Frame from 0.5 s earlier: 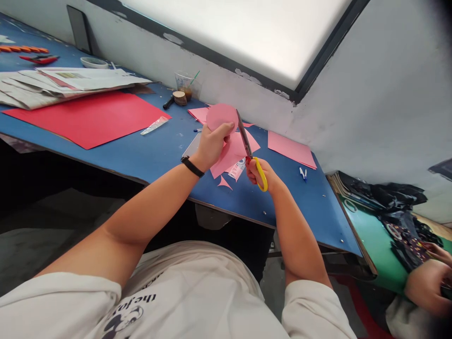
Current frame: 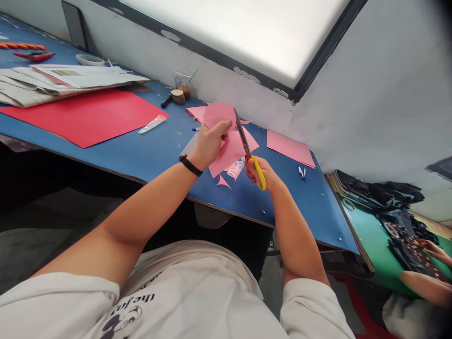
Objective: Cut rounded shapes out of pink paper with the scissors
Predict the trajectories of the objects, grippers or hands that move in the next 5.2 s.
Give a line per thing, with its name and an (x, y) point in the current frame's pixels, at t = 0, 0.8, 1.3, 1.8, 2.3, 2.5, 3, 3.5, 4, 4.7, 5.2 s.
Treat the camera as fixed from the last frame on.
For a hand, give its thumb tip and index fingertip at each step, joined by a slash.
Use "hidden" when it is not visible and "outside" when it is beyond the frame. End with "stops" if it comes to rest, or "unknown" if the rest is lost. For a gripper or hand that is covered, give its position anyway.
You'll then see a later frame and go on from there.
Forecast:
yellow and red handled scissors: (249, 155) (246, 158) (244, 159) stops
left hand: (233, 119)/(218, 135) (235, 118)/(222, 135) (234, 123)/(226, 134) (235, 122)/(224, 135) (239, 124)/(230, 128) (238, 125)/(228, 132) (236, 128)/(227, 136) stops
right hand: (246, 157)/(250, 169) (236, 160)/(248, 171) (234, 162)/(246, 172) (233, 163)/(245, 172) (230, 169)/(244, 174) (230, 169)/(244, 174) (229, 170)/(243, 173) (231, 171)/(241, 174) stops

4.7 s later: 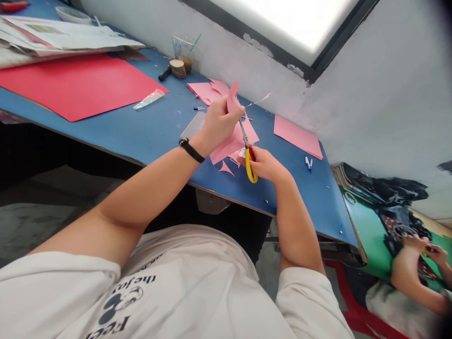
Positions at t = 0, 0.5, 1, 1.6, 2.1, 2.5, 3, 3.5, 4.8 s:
yellow and red handled scissors: (247, 147) (248, 147) (247, 147) (246, 147) (246, 147) (246, 147) (245, 147) (245, 147) (254, 137)
round pink paper cutout: (233, 97) (233, 98) (233, 97) (234, 97) (234, 97) (234, 98) (236, 98) (237, 96) (226, 89)
left hand: (241, 109)/(233, 118) (246, 109)/(232, 118) (248, 110)/(233, 118) (248, 111)/(230, 118) (244, 112)/(231, 120) (244, 111)/(231, 121) (246, 116)/(235, 118) (242, 124)/(236, 122) (241, 108)/(230, 101)
right hand: (233, 160)/(246, 162) (234, 161)/(245, 162) (234, 162)/(245, 162) (234, 162)/(245, 161) (234, 161)/(244, 161) (234, 161)/(245, 161) (236, 162)/(245, 161) (237, 159)/(248, 160) (246, 145)/(256, 150)

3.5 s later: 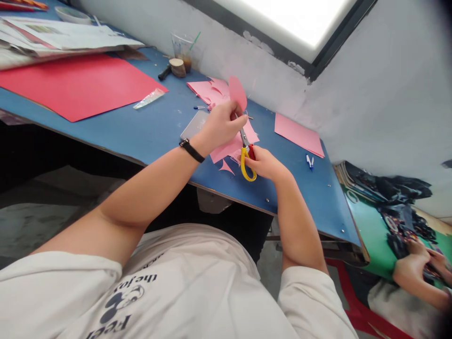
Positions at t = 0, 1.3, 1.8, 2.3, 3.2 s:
yellow and red handled scissors: (246, 146) (255, 136) stops
round pink paper cutout: (237, 95) (226, 87) (229, 89) stops
left hand: (243, 122)/(237, 121) (242, 107)/(230, 100) (243, 86)/(230, 96) (242, 92)/(225, 102) (238, 92)/(226, 99)
right hand: (238, 158)/(249, 160) (247, 144)/(257, 149) (246, 144)/(253, 148) (250, 139)/(258, 150) (252, 140)/(257, 153)

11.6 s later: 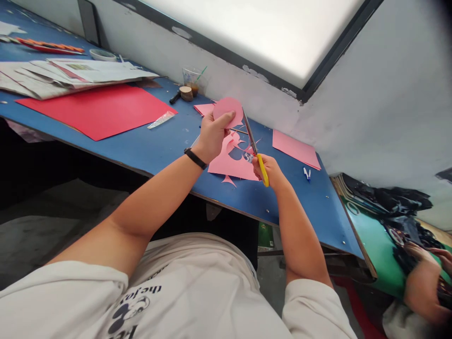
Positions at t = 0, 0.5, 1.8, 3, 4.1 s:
yellow and red handled scissors: (256, 153) hidden (284, 142) (273, 144) hidden
round pink paper cutout: (228, 112) (231, 112) (249, 147) (233, 138) (233, 138)
pink paper sheet with cut-out holes: (232, 164) (232, 164) (232, 164) (237, 172) (237, 174)
left hand: (236, 109)/(225, 118) (240, 112)/(230, 118) (243, 149)/(248, 137) (237, 142)/(239, 138) (242, 157)/(240, 149)

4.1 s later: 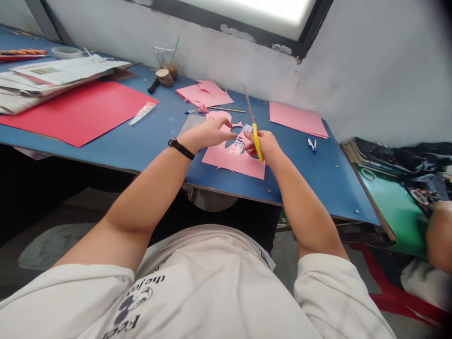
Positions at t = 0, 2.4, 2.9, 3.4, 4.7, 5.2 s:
yellow and red handled scissors: hidden (258, 123) (254, 124) (289, 108) (282, 103) (301, 102)
pink paper sheet with cut-out holes: (235, 157) (248, 164) (249, 164) (258, 147) (251, 132) (270, 116)
left hand: (235, 137)/(232, 129) (244, 142)/(242, 137) (244, 138)/(244, 137) (247, 139)/(242, 143) (255, 117)/(258, 141) (241, 124)/(241, 115)

